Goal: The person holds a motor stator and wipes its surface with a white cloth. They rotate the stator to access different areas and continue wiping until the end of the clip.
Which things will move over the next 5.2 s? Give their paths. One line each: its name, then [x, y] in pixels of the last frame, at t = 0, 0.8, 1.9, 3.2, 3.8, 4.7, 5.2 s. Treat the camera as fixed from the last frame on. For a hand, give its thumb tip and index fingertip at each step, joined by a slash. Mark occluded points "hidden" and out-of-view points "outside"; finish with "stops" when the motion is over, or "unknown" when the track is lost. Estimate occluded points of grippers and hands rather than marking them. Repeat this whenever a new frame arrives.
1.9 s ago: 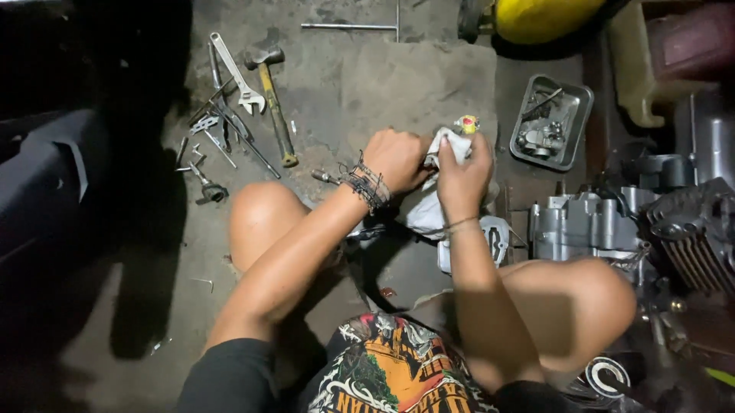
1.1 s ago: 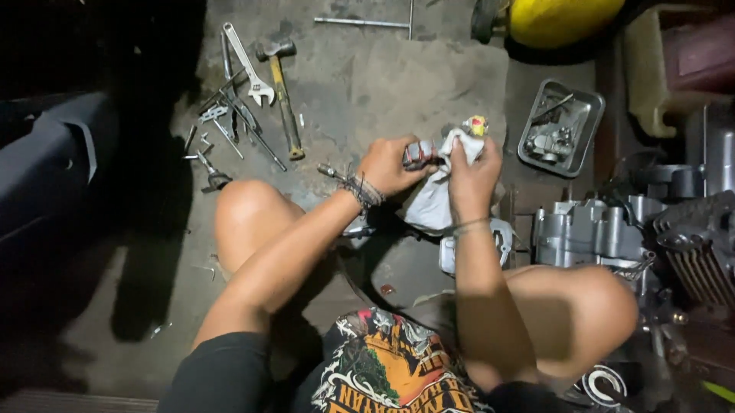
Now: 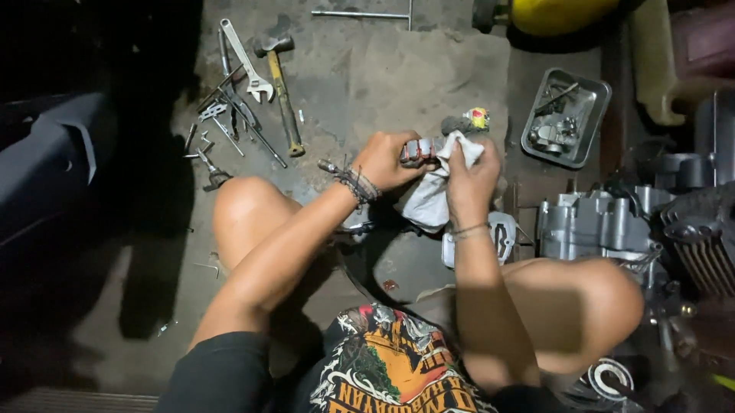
white cloth: [436, 184] [443, 184] [492, 175] [477, 191] [474, 194] [460, 191] [461, 185]
right hand: [453, 140]/[460, 149] [444, 142]/[450, 148] [576, 146]/[547, 131] [513, 182]/[502, 203] [498, 164]/[509, 159] [469, 157]/[464, 148] [461, 143]/[461, 131]

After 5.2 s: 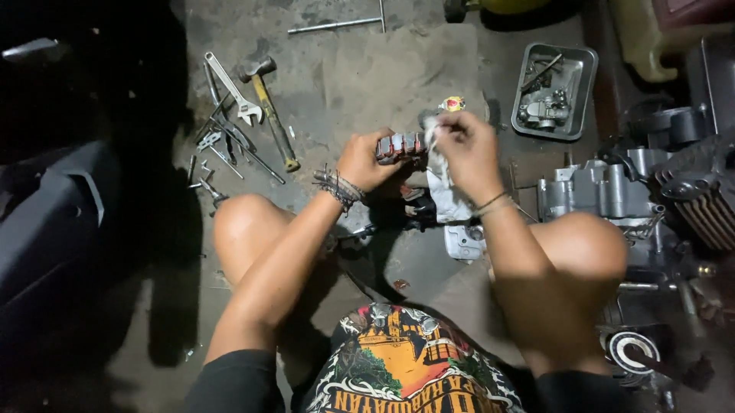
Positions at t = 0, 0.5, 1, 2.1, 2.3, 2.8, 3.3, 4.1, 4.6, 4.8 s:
white cloth: [442, 174] [435, 169] [412, 138] [418, 172] [423, 178] [431, 196] [413, 179] [447, 200] [475, 168] [472, 169]
right hand: [436, 133]/[434, 122] [427, 128]/[427, 124] [419, 127]/[421, 123] [422, 145]/[418, 140] [423, 142]/[419, 137] [439, 164]/[439, 162] [428, 165]/[416, 144] [462, 170]/[444, 157] [496, 149]/[495, 144] [495, 145]/[505, 128]

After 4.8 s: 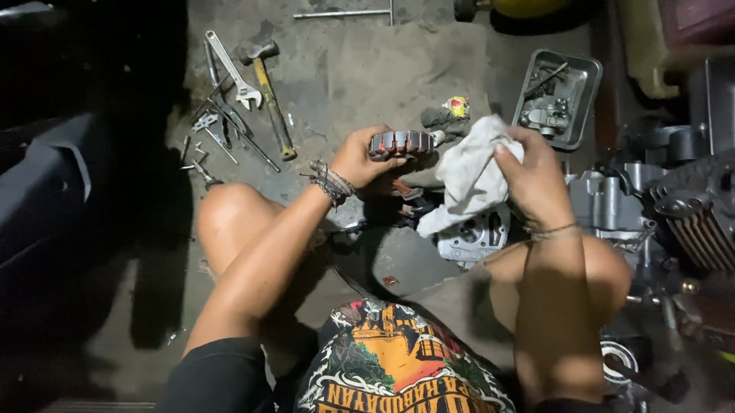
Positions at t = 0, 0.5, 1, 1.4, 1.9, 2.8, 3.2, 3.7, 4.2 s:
motor stator with copper windings: [401, 143] [404, 144] [408, 145] [409, 146] [419, 146] [421, 146] [421, 142] [420, 145] [429, 138]
white cloth: [471, 172] [475, 180] [477, 154] [443, 128] [441, 127] [440, 131] [438, 128] [440, 129] [466, 144]
left hand: [401, 164]/[395, 145] [406, 166]/[395, 140] [411, 161]/[401, 146] [415, 165]/[409, 137] [423, 160]/[413, 143] [424, 159]/[415, 142] [424, 159]/[417, 132] stops
right hand: [496, 149]/[506, 133] [494, 159]/[506, 132] [515, 131]/[521, 112] [433, 165]/[428, 128] [427, 174]/[441, 124] [428, 183]/[438, 129] [421, 174]/[433, 122] [426, 177]/[436, 128] [486, 161]/[490, 122]

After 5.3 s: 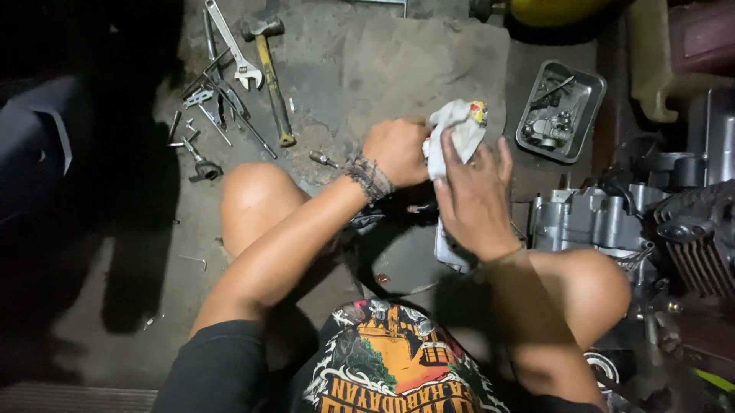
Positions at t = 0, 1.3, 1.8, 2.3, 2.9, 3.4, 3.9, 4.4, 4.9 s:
white cloth: [452, 138] [459, 133] [452, 129] [455, 135] [480, 146] [468, 132] [464, 136] [454, 128] [459, 140]
left hand: [441, 161]/[424, 147] [429, 152]/[423, 148] [433, 157]/[420, 148] [433, 154]/[419, 145] [436, 164]/[421, 145] [447, 157]/[423, 145] [433, 178]/[422, 146] [417, 169]/[415, 151] [429, 166]/[420, 149]
right hand: [438, 181]/[443, 134] [443, 178]/[450, 131] [436, 177]/[443, 128] [442, 181]/[445, 139] [478, 182]/[483, 138] [455, 173]/[464, 127] [450, 165]/[465, 124] [437, 169]/[448, 123] [443, 186]/[450, 139]

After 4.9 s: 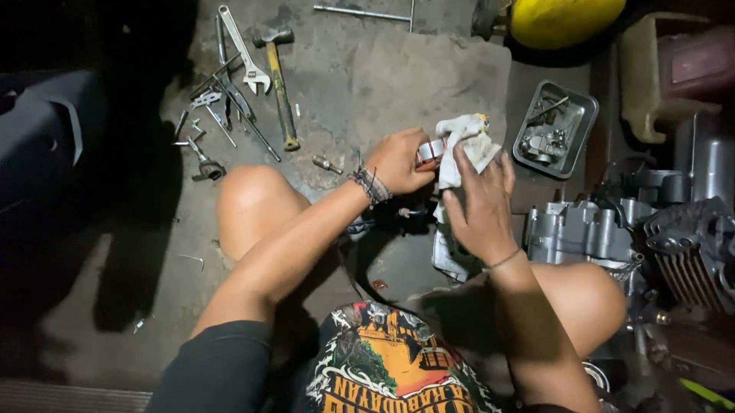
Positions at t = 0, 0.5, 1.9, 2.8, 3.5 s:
motor stator with copper windings: [430, 154] [430, 145] hidden [413, 159] [429, 162]
white cloth: [464, 147] [462, 140] [443, 131] [450, 147] [461, 161]
left hand: [433, 172]/[425, 155] [433, 162]/[424, 150] [432, 170]/[425, 145] [427, 176]/[416, 152] [418, 179]/[419, 156]
right hand: [447, 191]/[455, 146] [453, 180]/[462, 135] [442, 180]/[438, 130] [426, 160]/[434, 151] [456, 164]/[466, 162]

